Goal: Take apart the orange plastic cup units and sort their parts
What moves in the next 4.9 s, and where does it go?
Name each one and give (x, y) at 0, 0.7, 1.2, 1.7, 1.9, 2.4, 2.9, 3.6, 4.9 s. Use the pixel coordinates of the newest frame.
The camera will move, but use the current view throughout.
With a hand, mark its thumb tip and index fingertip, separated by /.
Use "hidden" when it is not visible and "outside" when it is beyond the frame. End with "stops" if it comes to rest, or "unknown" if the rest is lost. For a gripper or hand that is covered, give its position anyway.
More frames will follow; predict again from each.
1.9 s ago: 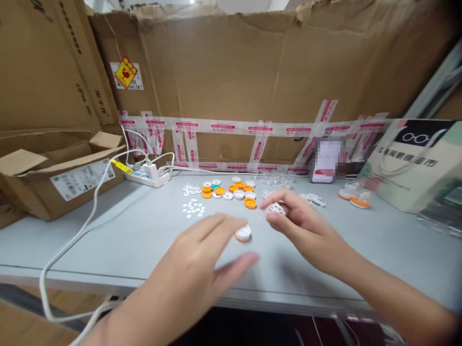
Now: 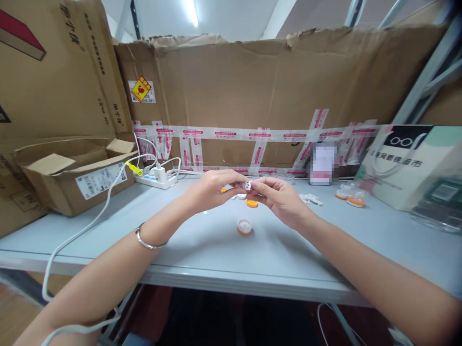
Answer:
white perforated plastic insert: (248, 185) (247, 200) (247, 205) (244, 200) (243, 199) (241, 195) (247, 200) (251, 202) (246, 206)
small white plastic piece: hidden hidden hidden hidden hidden (252, 200) (294, 191) hidden hidden
left hand: (243, 189)/(249, 185) (246, 203)/(250, 200) (246, 209)/(248, 206) (246, 207)/(247, 201) (246, 207)/(246, 202) (245, 204)/(244, 196) (250, 203)/(257, 200) (254, 205)/(249, 201) (248, 209)/(250, 210)
right hand: (253, 183)/(249, 189) (250, 198)/(247, 203) (248, 204)/(247, 207) (246, 198)/(245, 199) (244, 203)/(245, 203) (250, 201)/(256, 201) (295, 191)/(295, 191) (272, 185)/(273, 188) (248, 205)/(246, 208)

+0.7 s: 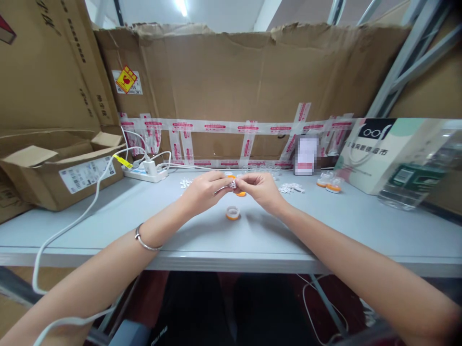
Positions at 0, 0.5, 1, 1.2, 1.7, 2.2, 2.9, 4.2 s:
small white plastic piece: hidden hidden hidden hidden (238, 184) (279, 177) hidden hidden
left hand: (232, 186)/(236, 184) (233, 192)/(235, 190) (232, 191)/(233, 186) (232, 191)/(233, 187) (231, 187)/(230, 180) (235, 185)/(242, 183) (238, 187)/(235, 184) (234, 193)/(237, 194)
right hand: (235, 181)/(233, 187) (235, 188)/(234, 191) (233, 182)/(232, 185) (231, 188)/(232, 188) (236, 185)/(242, 185) (279, 178)/(280, 177) (258, 172)/(259, 175) (234, 189)/(233, 192)

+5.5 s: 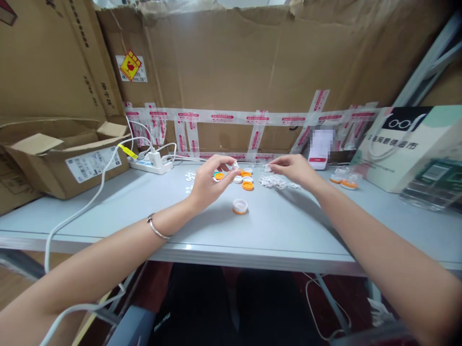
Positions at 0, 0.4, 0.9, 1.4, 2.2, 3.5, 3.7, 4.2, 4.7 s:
white perforated plastic insert: (235, 166) (237, 167) (238, 177) (316, 182) hidden hidden hidden hidden hidden
small white plastic piece: (268, 167) (273, 176) hidden hidden hidden hidden hidden hidden hidden
white round plastic disc: (240, 205) (240, 205) (240, 205) (240, 205) (240, 203) (243, 178) (244, 178) hidden hidden
left hand: (238, 172)/(236, 165) (239, 173)/(241, 165) (249, 188)/(247, 170) (248, 189)/(250, 190) (242, 216)/(237, 203) (237, 217)/(243, 208) (238, 217)/(244, 207) (239, 206)/(239, 202) (242, 215)/(237, 209)
right hand: (267, 169)/(266, 169) (272, 174)/(276, 175) (254, 171)/(253, 176) (312, 183)/(322, 186) (242, 217)/(242, 201) (237, 188)/(235, 181) (237, 188)/(235, 184) (248, 198)/(243, 196) (241, 219)/(244, 208)

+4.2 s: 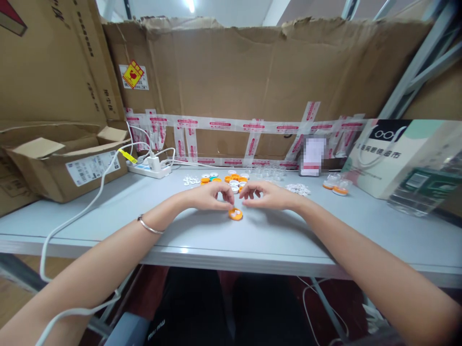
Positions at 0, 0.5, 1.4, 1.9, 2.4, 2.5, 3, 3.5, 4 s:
left hand: (234, 211)/(234, 206) (237, 219)/(232, 214) (231, 215)/(226, 213) (184, 187)/(185, 189) unknown
right hand: (242, 203)/(239, 200) (235, 223)/(239, 213) (231, 219)/(233, 211) (232, 220)/(234, 212) (233, 221)/(232, 211) (233, 221)/(231, 211) (234, 211)/(232, 210) (236, 213)/(235, 210) (235, 198)/(239, 197)

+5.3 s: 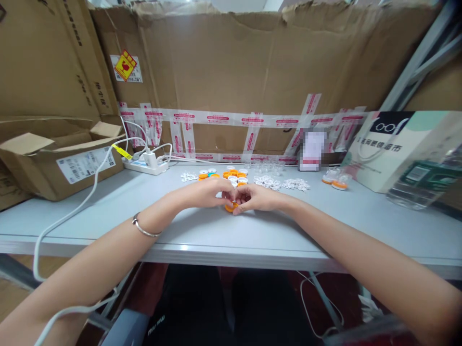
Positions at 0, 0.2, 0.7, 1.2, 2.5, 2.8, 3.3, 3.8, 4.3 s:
orange plastic cup base: (232, 208) (232, 208) (233, 208) (235, 209) (230, 200) (236, 173) (241, 175) hidden hidden
small white plastic gear: hidden hidden hidden hidden hidden (231, 207) (234, 209) (200, 170) hidden
left hand: (231, 203)/(234, 204) (233, 206)/(233, 209) (236, 208)/(229, 207) (237, 207)/(230, 207) (166, 175)/(162, 178) (192, 165)/(187, 170) (236, 208)/(240, 215) (212, 172)/(215, 173) (184, 165)/(189, 163)
right hand: (235, 215)/(232, 206) (234, 216)/(233, 207) (235, 215)/(234, 208) (234, 215)/(234, 208) (231, 205)/(230, 199) (239, 176)/(239, 174) (242, 179)/(242, 170) (237, 184)/(234, 177) (210, 171)/(207, 172)

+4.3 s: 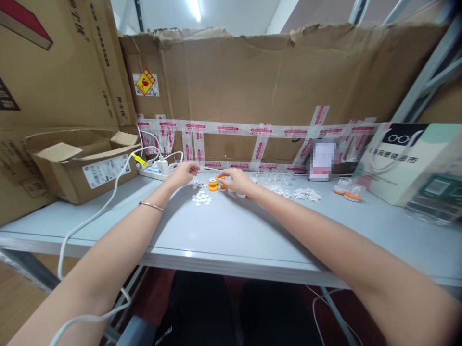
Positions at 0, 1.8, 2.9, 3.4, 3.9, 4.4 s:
orange plastic cup base: (352, 197) hidden (246, 210) stops
clear plastic dome cover: (354, 190) hidden (247, 201) (259, 185) (298, 171) (296, 182)
left hand: (196, 174)/(200, 172) (205, 176)/(204, 178) (253, 222)/(247, 211) (254, 224)/(243, 214) (253, 224)/(245, 216) (252, 224)/(246, 216)

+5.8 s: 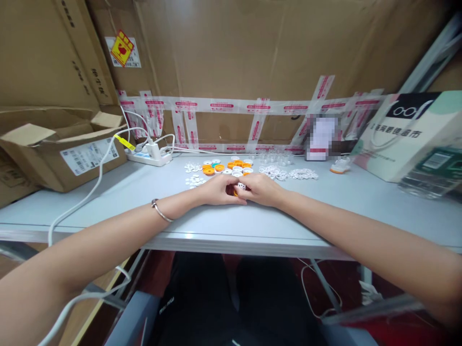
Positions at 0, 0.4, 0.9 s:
white perforated plastic insert: (241, 186) (245, 174) (251, 163)
left hand: (245, 204)/(236, 196) (246, 205)/(238, 196) (247, 199)/(248, 181)
right hand: (237, 188)/(241, 193) (243, 175)/(250, 184) (244, 166)/(252, 172)

